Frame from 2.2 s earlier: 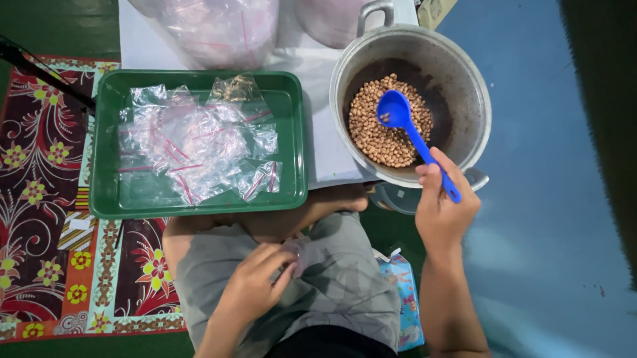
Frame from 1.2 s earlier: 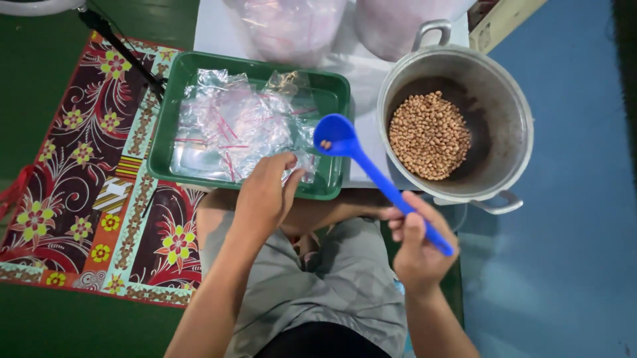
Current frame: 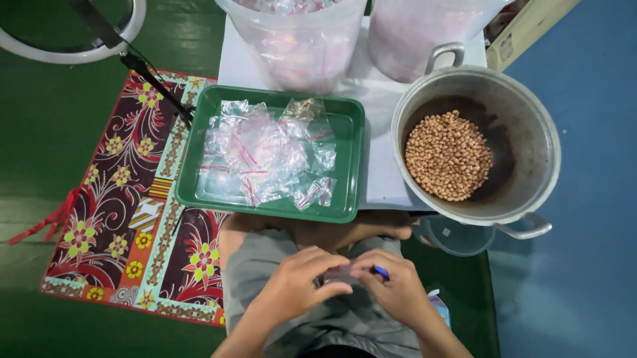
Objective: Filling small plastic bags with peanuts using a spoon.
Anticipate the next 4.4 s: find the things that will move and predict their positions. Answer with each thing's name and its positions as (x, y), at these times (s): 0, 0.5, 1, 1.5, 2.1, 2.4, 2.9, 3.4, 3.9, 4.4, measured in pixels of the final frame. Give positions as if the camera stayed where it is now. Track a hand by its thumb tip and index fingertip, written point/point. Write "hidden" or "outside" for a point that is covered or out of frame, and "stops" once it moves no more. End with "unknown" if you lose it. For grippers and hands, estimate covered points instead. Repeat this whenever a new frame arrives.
blue plastic spoon: (382, 273) (378, 274) (382, 276) (406, 264) (402, 268) (401, 270) (389, 273) (391, 274) (387, 291) (396, 272)
small clear zip bag: (338, 275) (343, 271) (340, 277) (182, 197) hidden hidden hidden hidden hidden hidden
small clear zip bag: hidden hidden hidden hidden hidden hidden (268, 152) (262, 157) (317, 203) (358, 252)
left hand: (347, 290)/(344, 264) (339, 274)/(339, 269) (336, 276)/(338, 272) (160, 224)/(143, 230) (272, 58)/(273, 11) (268, 158)/(259, 135) (270, 158)/(267, 143) (258, 147)/(256, 145) (291, 212)/(290, 211) (317, 262)/(313, 233)
right hand: (358, 276)/(354, 274) (353, 275)/(352, 268) (356, 279)/(351, 276) (374, 266)/(375, 258) (372, 272)/(373, 264) (374, 274)/(373, 266) (363, 280)/(362, 273) (363, 281)/(361, 274) (363, 281)/(355, 248) (382, 258)/(384, 254)

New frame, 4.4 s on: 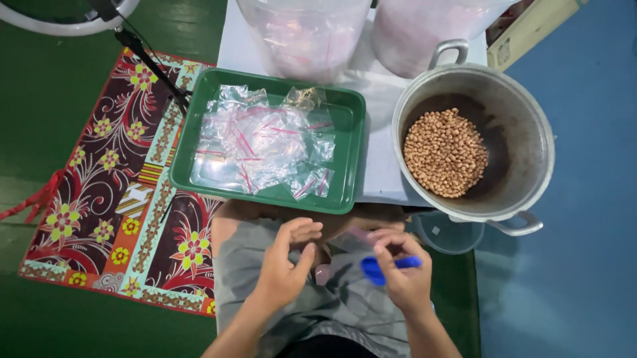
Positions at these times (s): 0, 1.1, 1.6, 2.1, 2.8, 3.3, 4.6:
blue plastic spoon: (390, 266) (386, 269) (401, 281) (442, 278) (455, 190) stops
small clear zip bag: (353, 244) (339, 249) (348, 262) (337, 263) (336, 261) (335, 260) (330, 251)
left hand: (311, 252)/(309, 223) (344, 274)/(342, 270) (336, 282)/(343, 271) (322, 273)/(328, 262) (324, 268)/(331, 257) (324, 271)/(331, 259) (315, 257)/(317, 247)
right hand: (377, 250)/(379, 247) (356, 269)/(350, 265) (361, 273)/(367, 274) (481, 258)/(451, 252) (466, 216)/(466, 203) (474, 219)/(472, 208) (474, 218)/(475, 206)

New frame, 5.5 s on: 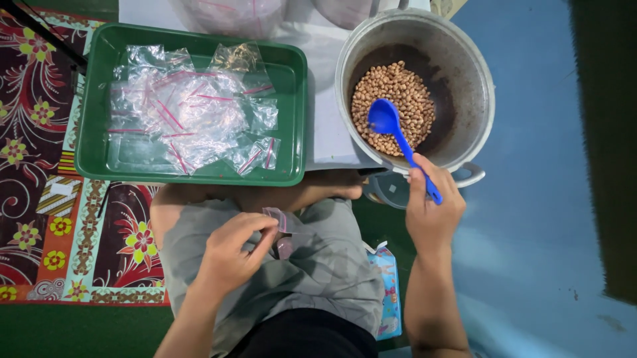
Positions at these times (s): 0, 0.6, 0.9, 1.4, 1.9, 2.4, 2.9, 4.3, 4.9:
blue plastic spoon: (404, 146) (415, 145) (375, 159) (299, 185) (382, 250) (341, 257) (345, 263) (314, 263) (415, 268)
small clear zip bag: (287, 226) (285, 219) (257, 160) (256, 156) (278, 216) (306, 252) (307, 269) (267, 273) (404, 216)
left hand: (272, 233)/(272, 223) (267, 228)/(266, 216) (257, 168)/(246, 162) (261, 157)/(244, 155) (277, 224)/(274, 220) (299, 265)/(298, 238) (299, 271)/(300, 266) (264, 280)/(265, 265) (261, 261)/(261, 248)
right hand: (417, 172)/(418, 159) (438, 176)/(438, 162) (423, 198)/(413, 178) (322, 236)/(319, 216) (396, 252)/(378, 242) (312, 268)/(309, 253) (315, 273)/(314, 260) (286, 273)/(285, 264) (423, 229)/(436, 228)

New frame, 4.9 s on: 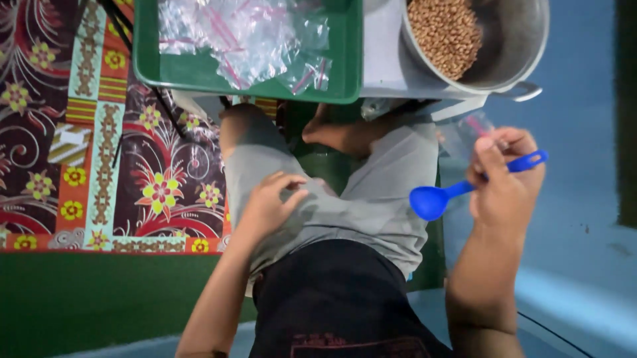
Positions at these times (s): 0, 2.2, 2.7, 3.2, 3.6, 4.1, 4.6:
blue plastic spoon: (474, 183) hidden (412, 160) (394, 304) (424, 258) (389, 238) (401, 180)
small clear zip bag: hidden hidden hidden hidden hidden (238, 33) (291, 97)
left hand: (303, 195)/(303, 183) (284, 183)/(283, 184) (278, 187)/(276, 175) (266, 110)/(270, 102) (239, 46)/(239, 32) (230, 27)/(223, 32) (286, 113)/(265, 77)

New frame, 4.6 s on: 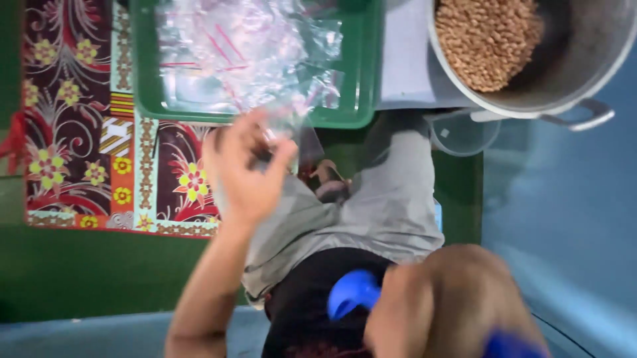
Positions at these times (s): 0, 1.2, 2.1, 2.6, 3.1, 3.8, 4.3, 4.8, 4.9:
blue plastic spoon: (383, 306) (394, 197) (385, 198) (392, 207) (407, 203) (509, 60) (493, 62) (502, 63) (509, 67)
small clear zip bag: (291, 131) (350, 208) (330, 195) (336, 198) (351, 217) (320, 180) (318, 181) (314, 174) (308, 159)
left hand: (286, 148)/(260, 114) (353, 223)/(351, 201) (345, 214)/(340, 209) (338, 207)/(333, 204) (328, 227)/(338, 220) (296, 192)/(294, 183) (297, 193)/(295, 182) (293, 187)/(292, 178) (289, 172)/(287, 166)
right hand: (340, 325)/(369, 331) (363, 203)/(362, 199) (349, 208)/(349, 204) (356, 203)/(355, 197) (369, 217)/(370, 216) (511, 91)/(522, 72) (506, 90)/(511, 73) (522, 93)/(522, 78) (541, 96)/(532, 82)

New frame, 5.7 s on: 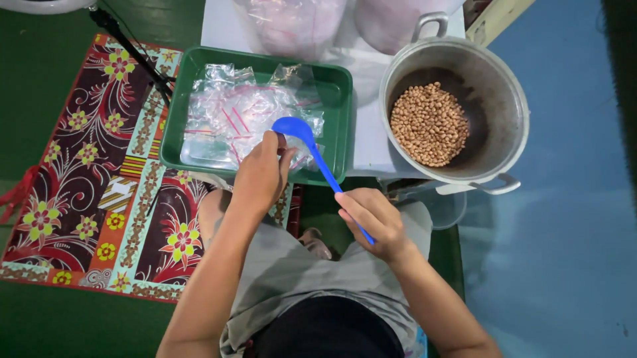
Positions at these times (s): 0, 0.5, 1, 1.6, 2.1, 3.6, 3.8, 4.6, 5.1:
blue plastic spoon: (325, 173) (392, 230) (367, 235) (378, 242) (383, 241) (380, 234) (378, 239) (390, 255) (372, 237)
small clear zip bag: (295, 154) (327, 209) (331, 240) (335, 239) (340, 237) outside outside hidden hidden
left hand: (294, 151)/(281, 147) (313, 218)/(317, 211) (329, 243)/(330, 224) (326, 240)/(327, 232) (324, 241)/(327, 228) (19, 253)/(42, 257) outside (261, 127)/(258, 111) (257, 121)/(258, 112)
right hand: (338, 209)/(338, 197) (364, 231)/(366, 206) (343, 239)/(341, 235) (342, 238)/(341, 233) (348, 235)/(346, 231) (355, 239)/(356, 234) (353, 245)/(354, 239) (347, 253)/(350, 254) (343, 246)/(345, 230)

